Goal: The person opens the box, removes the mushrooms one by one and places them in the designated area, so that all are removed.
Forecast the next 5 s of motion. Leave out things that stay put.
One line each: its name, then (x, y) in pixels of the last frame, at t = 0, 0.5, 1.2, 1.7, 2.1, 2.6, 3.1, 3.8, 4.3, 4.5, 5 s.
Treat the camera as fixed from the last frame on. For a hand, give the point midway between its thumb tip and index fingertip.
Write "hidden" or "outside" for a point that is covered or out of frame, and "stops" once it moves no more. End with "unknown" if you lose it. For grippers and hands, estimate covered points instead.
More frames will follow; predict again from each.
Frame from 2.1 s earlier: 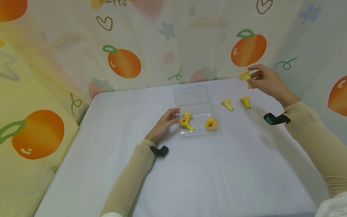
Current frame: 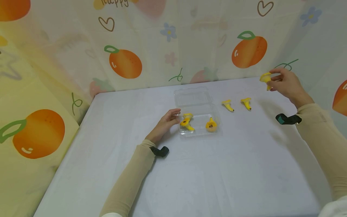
yellow toy mushroom: (267, 80) (266, 82) (266, 86) (263, 90) (262, 92) (262, 94) (262, 96) (261, 98) stops
right hand: (264, 77) (264, 80) (263, 84) (262, 88) (261, 90) (261, 93) (261, 95) (262, 96) stops

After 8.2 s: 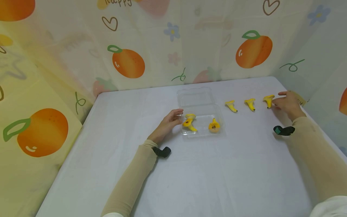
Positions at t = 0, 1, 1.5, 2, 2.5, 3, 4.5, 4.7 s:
right hand: (272, 98) (272, 85) (271, 77) (269, 72) (265, 68) (260, 66) (243, 67) (239, 67)

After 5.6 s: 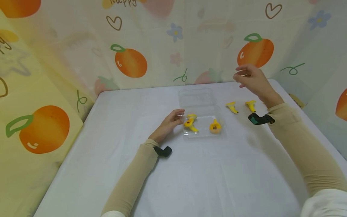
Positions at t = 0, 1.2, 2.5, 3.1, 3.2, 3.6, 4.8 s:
right hand: (230, 73) (218, 78) (210, 84) (207, 88) (206, 89) (204, 91) (199, 98)

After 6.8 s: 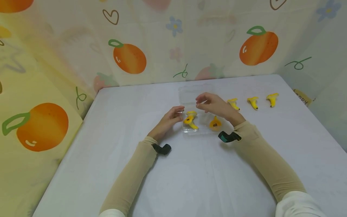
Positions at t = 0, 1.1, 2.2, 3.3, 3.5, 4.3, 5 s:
right hand: (193, 103) (188, 112) (187, 115) (186, 118) (187, 115) (189, 115) (190, 114)

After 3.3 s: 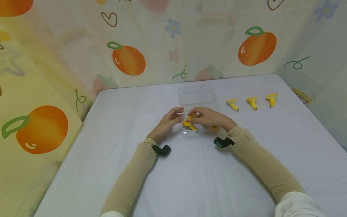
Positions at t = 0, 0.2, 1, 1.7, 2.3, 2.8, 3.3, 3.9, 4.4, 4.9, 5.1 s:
right hand: (185, 118) (186, 116) (188, 116) (189, 115) (190, 114) (190, 112) (190, 111) (190, 112) (191, 116) stops

